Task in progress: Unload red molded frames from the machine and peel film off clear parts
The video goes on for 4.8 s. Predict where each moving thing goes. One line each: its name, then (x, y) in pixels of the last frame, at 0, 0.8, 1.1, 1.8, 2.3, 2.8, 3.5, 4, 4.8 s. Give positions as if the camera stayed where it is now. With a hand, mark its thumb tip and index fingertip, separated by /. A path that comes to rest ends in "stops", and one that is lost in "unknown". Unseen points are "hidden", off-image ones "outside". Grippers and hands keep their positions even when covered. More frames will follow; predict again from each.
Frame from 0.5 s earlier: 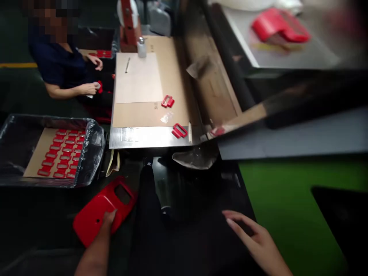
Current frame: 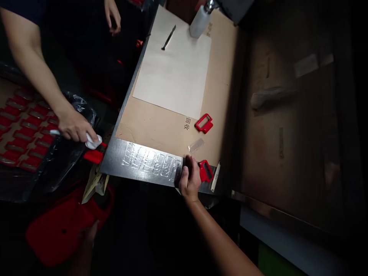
red molded frame: (205, 171) (205, 171) (205, 171) (205, 171) (205, 171) (209, 169) (204, 211) (88, 205) hidden
yellow paper bag: (96, 185) (90, 135) (92, 139) (100, 182) (100, 182) (100, 182) (100, 182) (88, 162) hidden
right hand: (186, 167)/(191, 155) (179, 166)/(183, 155) (181, 167)/(184, 158) (170, 234)/(173, 228) (195, 199)/(203, 196) (203, 169)/(224, 175) (192, 215)/(229, 237) (97, 212)/(104, 195) (178, 187)/(186, 180)

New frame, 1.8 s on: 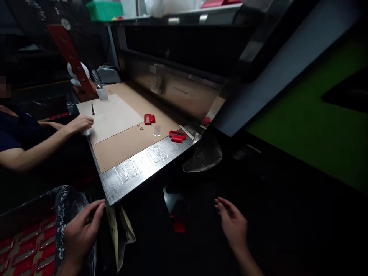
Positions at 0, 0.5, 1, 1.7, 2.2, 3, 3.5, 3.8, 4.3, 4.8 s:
red molded frame: (178, 136) (178, 136) (176, 135) (185, 146) (119, 243) hidden hidden hidden hidden hidden
yellow paper bag: (120, 232) (120, 232) (120, 232) (120, 232) (99, 230) hidden hidden hidden (133, 221) (133, 221)
clear plastic part with film: (160, 152) (160, 152) (160, 152) (160, 152) (160, 152) (160, 152) (171, 159) (174, 163) (178, 182) (181, 184)
left hand: (104, 210)/(104, 205) (151, 170)/(151, 160) (151, 172)/(151, 162) (147, 177)/(151, 168) (93, 260)/(93, 250) (149, 180)/(150, 170) (162, 168)/(158, 155) (159, 167)/(160, 163) (169, 180)/(172, 183) (179, 192)/(180, 200)
right hand: (216, 202)/(217, 198) (186, 154)/(190, 149) (174, 139)/(185, 129) (188, 158)/(207, 141) (135, 243)/(124, 216) (170, 159)/(168, 151) (176, 161)/(178, 163) (179, 166)/(179, 174) (187, 195)/(187, 202) (193, 194)/(191, 196)

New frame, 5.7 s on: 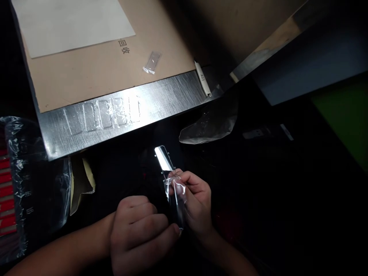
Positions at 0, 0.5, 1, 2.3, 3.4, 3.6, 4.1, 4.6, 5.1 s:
clear plastic part with film: (166, 163) (160, 164) (163, 163) (158, 170) (149, 173) (149, 172) (153, 175) (172, 180) (158, 178)
left hand: (170, 231)/(178, 229) (165, 229)/(169, 235) unknown
right hand: (175, 180)/(175, 191) (169, 180)/(170, 191) (172, 179)/(171, 189) (164, 194)/(165, 198) (154, 194)/(151, 194) (156, 191)/(151, 191) (161, 192)/(158, 193) (182, 192)/(180, 194) (173, 198)/(172, 201)

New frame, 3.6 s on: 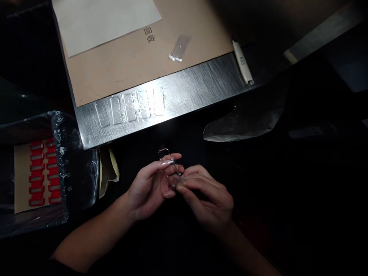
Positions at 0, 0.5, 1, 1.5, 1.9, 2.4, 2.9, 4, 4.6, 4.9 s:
clear plastic part with film: (170, 169) (175, 172) (195, 179) (181, 176) (185, 175) (187, 168) (194, 160) (178, 173) (177, 182) (179, 184)
left hand: (169, 161)/(180, 157) (171, 166)/(184, 164) (153, 150)/(170, 147) (178, 205)/(200, 190) (155, 170)/(154, 144) (158, 166)/(157, 142) (193, 220)/(195, 175) (173, 199)/(174, 160) (164, 165)/(171, 172) (168, 168)/(163, 178)
right hand: (180, 190)/(177, 190) (186, 191)/(183, 192) (209, 194)/(208, 196) (201, 200)/(200, 203) (202, 194)/(203, 202) (203, 187)/(202, 193) (203, 183)/(197, 184) (190, 189)/(192, 199) (191, 199)/(191, 207) (196, 188)/(197, 197)

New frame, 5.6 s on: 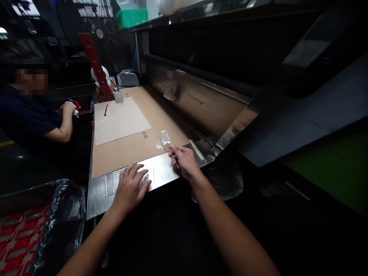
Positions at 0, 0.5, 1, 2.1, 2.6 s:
clear plastic part with film: (147, 178) (162, 182) (162, 228) (158, 235) (157, 233)
left hand: (147, 180)/(148, 172) (153, 188)/(158, 177) (155, 220)/(156, 225) (150, 229)/(149, 217) (148, 227)/(148, 231)
right hand: (173, 146)/(172, 153) (159, 190)/(159, 200) (168, 254)/(171, 266) (166, 253)/(167, 265) (163, 251)/(165, 265)

